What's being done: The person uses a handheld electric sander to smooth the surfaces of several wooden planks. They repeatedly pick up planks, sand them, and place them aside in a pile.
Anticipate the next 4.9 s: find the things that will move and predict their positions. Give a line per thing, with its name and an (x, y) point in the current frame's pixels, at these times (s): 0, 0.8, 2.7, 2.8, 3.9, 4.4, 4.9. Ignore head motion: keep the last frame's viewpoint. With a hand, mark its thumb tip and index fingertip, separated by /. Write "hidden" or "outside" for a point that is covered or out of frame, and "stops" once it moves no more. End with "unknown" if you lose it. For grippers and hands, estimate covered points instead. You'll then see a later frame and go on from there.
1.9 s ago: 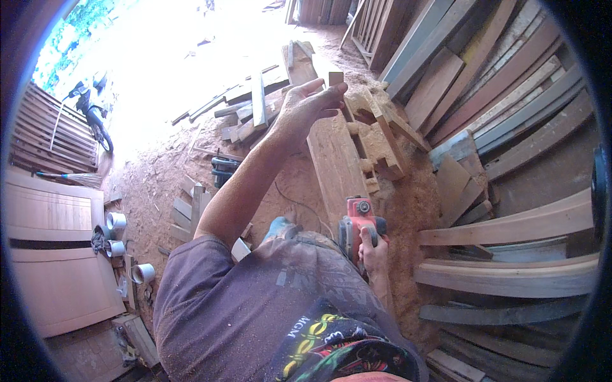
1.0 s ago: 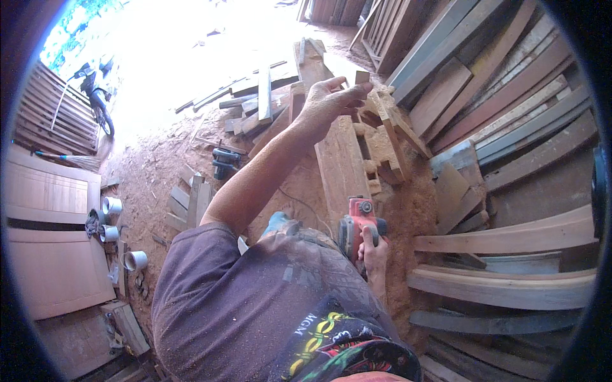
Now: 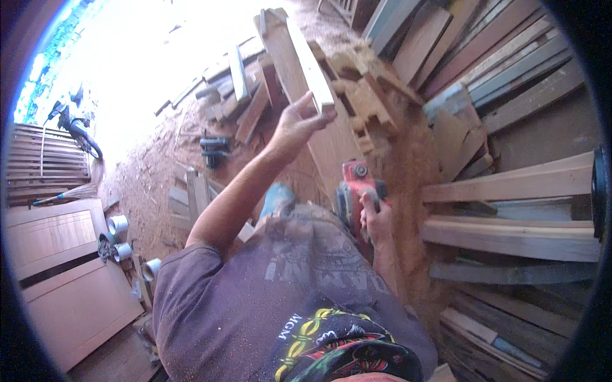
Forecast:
red electric planer: (361, 195) (345, 190) (325, 110) (324, 108) (306, 41) (311, 21) (384, 187)
narrow wooden plank with a knot: (310, 67) (324, 128) (314, 81) (314, 80) (328, 108) (326, 99) (322, 114)
left hand: (333, 114)/(324, 93) (323, 178)/(320, 151) (323, 161)/(321, 141) (323, 161)/(322, 139) (337, 159)/(321, 125) (341, 158)/(324, 128) (330, 146)/(316, 116)
right hand: (367, 195)/(361, 205) (347, 193)/(348, 209) (329, 93)/(325, 112) (328, 90)/(324, 108) (305, 13)/(303, 29) outside/(318, 11) (397, 181)/(385, 201)

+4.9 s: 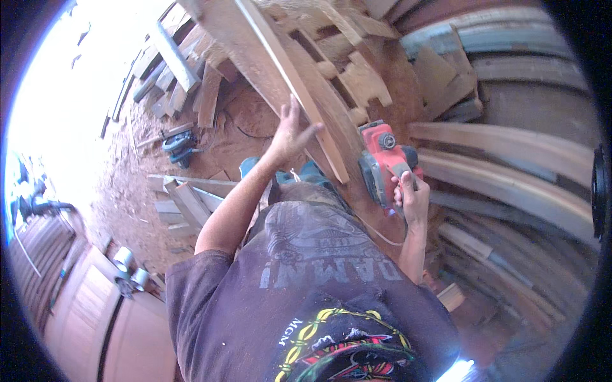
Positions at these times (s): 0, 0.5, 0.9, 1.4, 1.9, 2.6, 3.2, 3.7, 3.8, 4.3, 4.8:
red electric planer: (387, 164) (372, 185) (381, 204) (364, 180) (357, 179) (367, 196) (379, 196) stops
narrow wooden plank with a knot: (298, 91) (268, 82) (248, 64) (230, 96) (229, 114) (399, 133) (425, 311) (399, 348) (396, 348) (383, 343) (386, 334)
wide wooden board: hidden (430, 314) (430, 314) (430, 314) (430, 314) (430, 314) (430, 314) (430, 314) (430, 314) (430, 314) (424, 301)
left hand: (319, 128)/(292, 93) (308, 104)/(275, 83) (275, 75)/(259, 75) (236, 115)/(236, 114) (237, 149)/(234, 142) (340, 195)/(337, 164) (402, 313)/(421, 303) (410, 315)/(414, 305) (416, 320)/(420, 311) (427, 314)/(439, 299) (433, 304)/(447, 288)
right hand: (407, 170)/(393, 182) (377, 212)/(374, 206) (385, 230)/(380, 223) (369, 203)/(368, 197) (366, 191)/(363, 189) (394, 218)/(404, 208) (424, 312)/(425, 306) (398, 345)/(398, 343) (393, 346)/(392, 344) (381, 341)/(380, 341) (394, 337)/(391, 333)

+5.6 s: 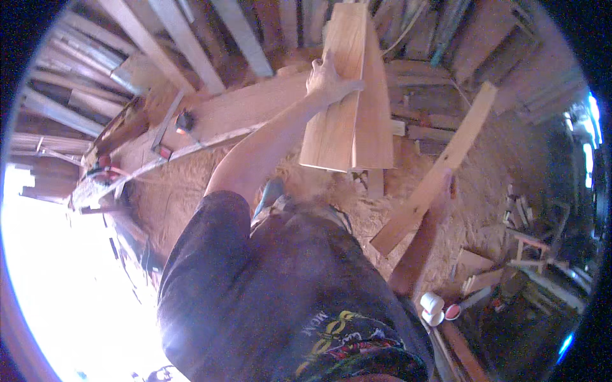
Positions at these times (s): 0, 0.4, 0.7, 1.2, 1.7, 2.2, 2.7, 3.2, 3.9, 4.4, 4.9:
narrow wooden plank with a knot: (445, 167) (381, 89) (280, 103) (274, 112) (271, 112) (271, 114) (271, 116) (267, 117) (252, 115) (245, 120) (244, 121)
wide wooden board: (337, 91) (254, 110) (239, 117) (242, 122) (244, 121) (242, 121) (246, 124) (246, 126) (230, 123) (220, 129) (225, 127)
left hand: (362, 90)/(324, 50) (272, 114)/(240, 88) (257, 128)/(231, 107) (252, 124)/(228, 107) (256, 121)/(234, 107) (255, 122)/(233, 107) (265, 126)/(232, 103) (266, 128)/(232, 102) (248, 129)/(222, 109) (214, 143)/(206, 132) (218, 163)/(213, 154)
right hand: (451, 171)/(448, 168) (380, 107)/(383, 101) (286, 112)/(298, 102) (277, 123)/(286, 107) (275, 133)/(285, 115) (274, 140)/(286, 122) (271, 138)/(284, 116) (256, 144)/(280, 119) (248, 152)/(264, 122) (254, 130)/(259, 127) (246, 114)/(257, 117)

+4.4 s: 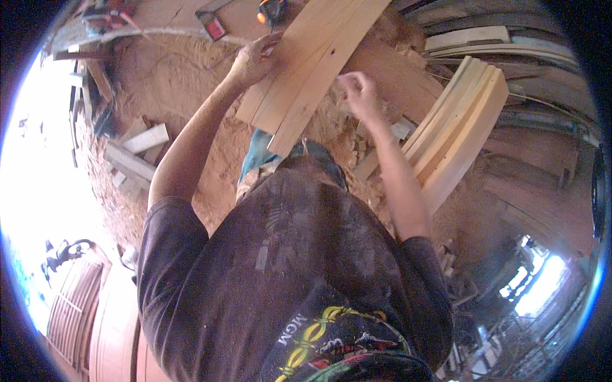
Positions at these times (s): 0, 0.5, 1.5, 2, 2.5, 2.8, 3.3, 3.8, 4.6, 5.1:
narrow wooden plank with a knot: (335, 59) (338, 63) (327, 57) (334, 59) (222, 1) (210, 10) outside outside (103, 4) (85, 22)
wide wooden board: (304, 48) (313, 51) (301, 38) (306, 40) outside (191, 5) (169, 7) (164, 11) (112, 30) (102, 36)
left hand: (280, 55)/(277, 34) (274, 84)/(270, 67) (310, 104)/(273, 57) (305, 115)/(270, 60) (202, 71)/(167, 31) (185, 70)/(168, 37) (131, 61)/(158, 32) (149, 33)/(136, 34) (90, 18)/(90, 17) (84, 24)/(83, 22)
right hand: (339, 78)/(341, 75) (343, 56)/(350, 67) outside outside outside outside outside outside (267, 166)/(270, 166) (257, 163)/(257, 165)

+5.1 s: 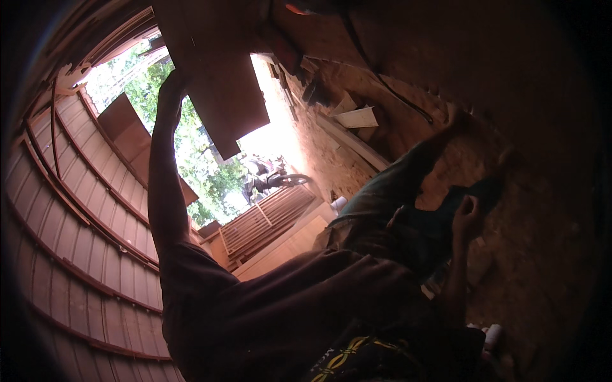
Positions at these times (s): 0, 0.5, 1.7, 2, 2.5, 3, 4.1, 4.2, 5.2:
narrow wooden plank with a knot: (186, 67) (184, 61) (185, 60) (182, 54) (185, 63) (198, 60) (262, 15) (263, 17) (176, 43)
wide wooden board: (222, 62) (220, 52) (221, 50) (218, 43) (222, 52) (231, 53) (271, 27) (272, 29) (182, 46)
left hand: (183, 73)/(188, 64) (202, 80)/(205, 74) (189, 54)/(190, 46) (193, 53)/(192, 46) (189, 53)/(189, 47) (204, 44)/(203, 39) (254, 100)/(305, 67) (255, 100)/(306, 68) (188, 103)/(200, 59)
right hand: (467, 196)/(469, 196) (463, 193)/(465, 193) (461, 190)/(464, 189) (461, 190)/(464, 190) (460, 188)/(463, 188) (472, 190)/(473, 190) outside outside (158, 19)/(177, 16)

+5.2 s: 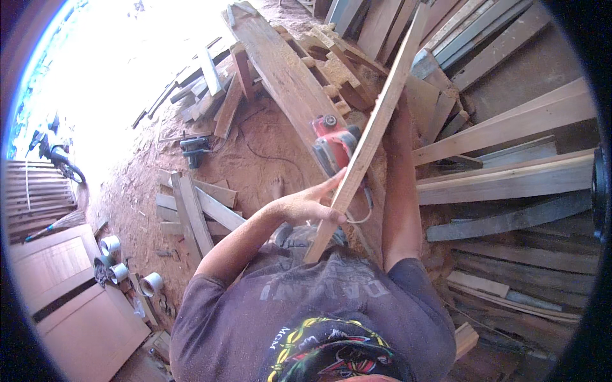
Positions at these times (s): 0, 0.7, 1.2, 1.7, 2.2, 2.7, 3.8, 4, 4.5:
narrow wooden plank with a knot: (375, 132) (281, 76) (284, 70) (385, 106) (378, 166) (376, 158) (378, 170) stops
wide wooden board: (371, 145) (288, 102) (280, 93) (281, 87) (264, 55) (262, 20) stops
left hand: (342, 222)/(348, 168) (292, 121)/(285, 106) (294, 150)/(281, 111) (297, 149)/(276, 119) (294, 95)/(275, 73) (285, 34)/(277, 30) (293, 29)/(286, 25) (292, 28)/(285, 24) (288, 31)/(280, 25)
right hand: (406, 93)/(384, 92) (288, 91)/(282, 101) (290, 86)/(296, 87) (384, 161)/(394, 156) (368, 232)/(385, 214) (364, 234)/(380, 216) (369, 239)/(384, 225) (371, 236)/(385, 222) (375, 221)/(390, 212)

